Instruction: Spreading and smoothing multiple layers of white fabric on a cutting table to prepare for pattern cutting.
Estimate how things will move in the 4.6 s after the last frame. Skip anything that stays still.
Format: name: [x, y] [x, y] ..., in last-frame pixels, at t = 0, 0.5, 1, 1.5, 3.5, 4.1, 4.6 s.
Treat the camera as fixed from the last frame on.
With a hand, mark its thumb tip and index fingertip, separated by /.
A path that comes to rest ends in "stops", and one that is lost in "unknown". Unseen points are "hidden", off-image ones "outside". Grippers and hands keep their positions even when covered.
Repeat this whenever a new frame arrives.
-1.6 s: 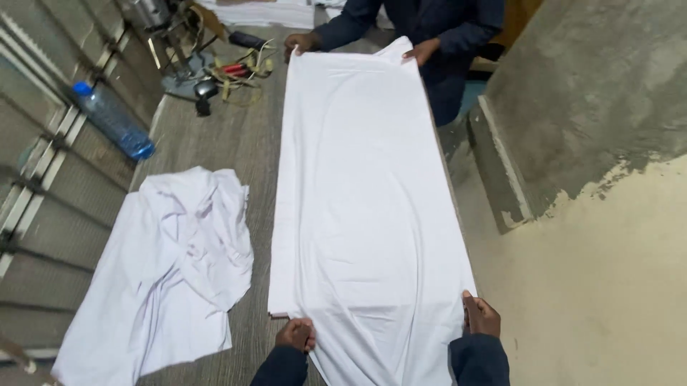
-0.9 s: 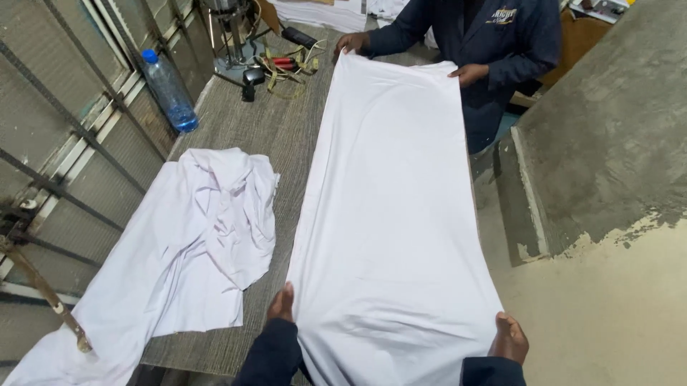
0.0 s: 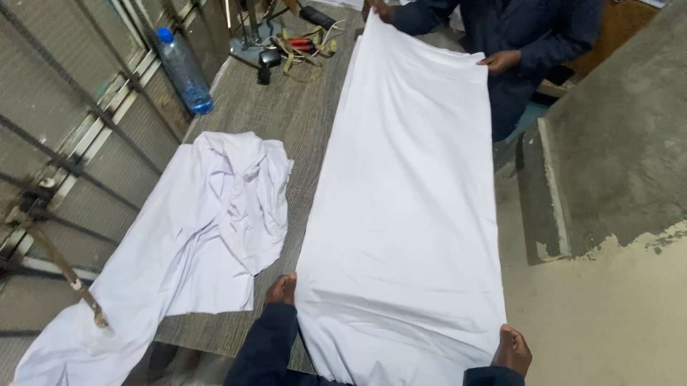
long white fabric sheet: [408, 198] [412, 198] [412, 203] [400, 205] [409, 193] [420, 197] [423, 201]
left hand: [297, 273]/[297, 284] [288, 271]/[287, 274] [291, 280]/[286, 287] [296, 285]/[290, 288] [336, 180]/[322, 166] stops
right hand: [507, 328]/[501, 335] [495, 311]/[495, 322] [501, 321]/[496, 331] [501, 324]/[498, 330] [502, 319]/[499, 338] [505, 323]/[495, 330] [507, 325]/[496, 330]

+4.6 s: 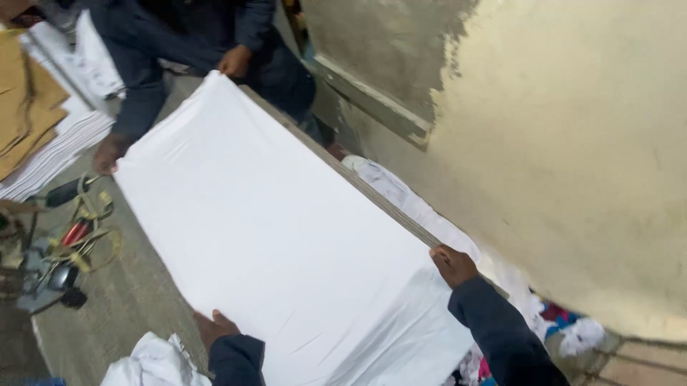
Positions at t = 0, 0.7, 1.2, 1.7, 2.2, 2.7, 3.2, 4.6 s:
long white fabric sheet: [281, 247] [283, 233] [291, 249] [291, 246] [282, 248] [284, 254] [275, 263] [194, 323]
left hand: [209, 319]/[189, 324] [216, 313]/[194, 320] [211, 319]/[189, 323] [214, 320]/[193, 327] [212, 322]/[190, 329] [211, 324]/[191, 329] [216, 321]/[190, 325] outside
right hand: [425, 250]/[427, 257] [428, 248]/[431, 260] [435, 245]/[436, 247] [351, 275]/[357, 243] [390, 235]/[393, 234] [392, 230]/[396, 214] [346, 261]/[341, 231] outside

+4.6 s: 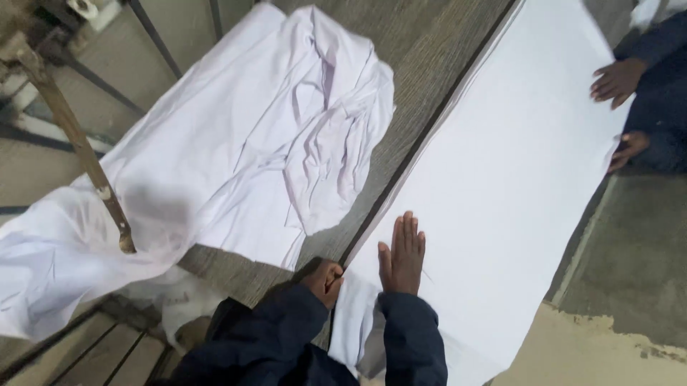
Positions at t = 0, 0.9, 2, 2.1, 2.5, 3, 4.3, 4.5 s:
long white fabric sheet: [488, 188] [503, 214] [501, 241] [512, 240] [511, 264] [512, 272] [509, 275] [521, 270]
left hand: [339, 281]/[336, 276] [388, 246]/[362, 223] [411, 261]/[379, 243] [402, 260]/[382, 243] [406, 263]/[371, 242] [421, 276]/[362, 246] [413, 280]/[373, 259] [413, 281]/[390, 261]
right hand: [379, 249]/[398, 224] [405, 270]/[427, 253] [522, 343]/[513, 351] [529, 349]/[518, 352] [543, 367]/[522, 360] [538, 363]/[516, 361] [543, 376]/[528, 366] [538, 375]/[522, 363]

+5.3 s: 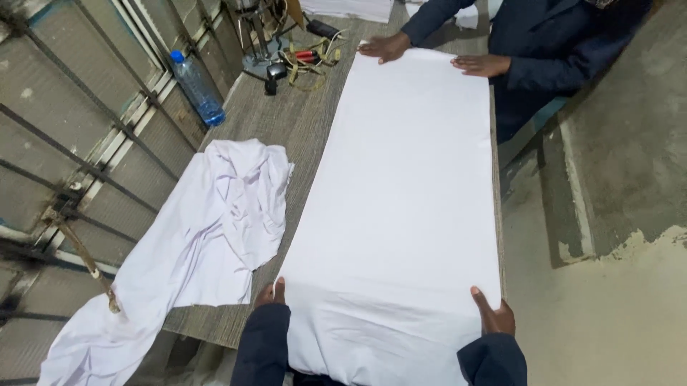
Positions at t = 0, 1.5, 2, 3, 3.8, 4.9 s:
long white fabric sheet: [403, 204] [427, 216] [479, 225] [419, 208] [379, 202] [376, 189]
left hand: [280, 283]/[278, 303] [466, 292]/[464, 260] [478, 293]/[485, 267] [467, 292]/[473, 265] [457, 305]/[463, 280] [299, 274]/[285, 261]
right hand: [472, 287]/[486, 296] [509, 285]/[516, 296] [528, 325]/[513, 329] [499, 296]/[489, 309] [487, 290]/[487, 304] unknown

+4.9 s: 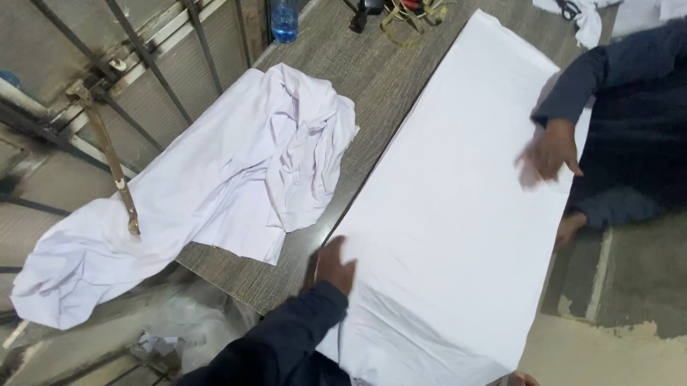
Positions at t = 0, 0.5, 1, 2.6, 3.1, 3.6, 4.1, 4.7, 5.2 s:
long white fabric sheet: [462, 204] [446, 194] [455, 204] [524, 256] [518, 245] [459, 197] [449, 202] [455, 181] [467, 192]
left hand: [340, 256]/[331, 236] [345, 271]/[337, 270] [333, 269]/[317, 275] outside outside [487, 373]/[517, 376] [436, 277]/[454, 275] [416, 216]/[426, 225] [323, 299]/[313, 268]

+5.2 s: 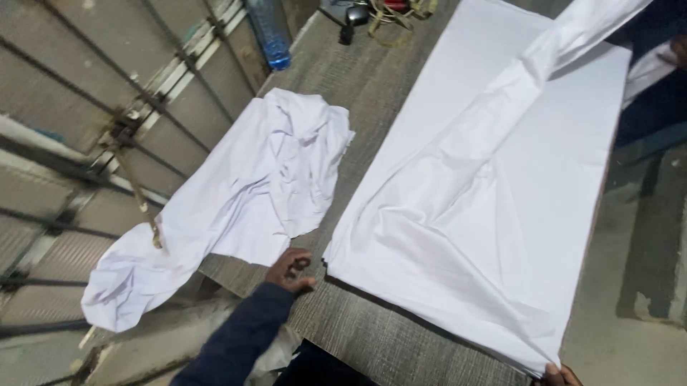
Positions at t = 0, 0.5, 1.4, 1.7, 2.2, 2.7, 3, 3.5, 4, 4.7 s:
long white fabric sheet: [476, 174] [486, 183] [505, 188] [502, 186] [501, 182] [499, 186] [499, 186] [501, 186] [496, 184] [506, 177]
left hand: [323, 285]/[313, 255] [328, 260]/[336, 252] [330, 256]/[329, 257] [331, 255]/[330, 257] [333, 252]/[332, 256] [332, 254]/[331, 259] [334, 253]/[333, 257] [332, 251]/[331, 255] [333, 251]/[333, 255] [330, 253]/[329, 260]

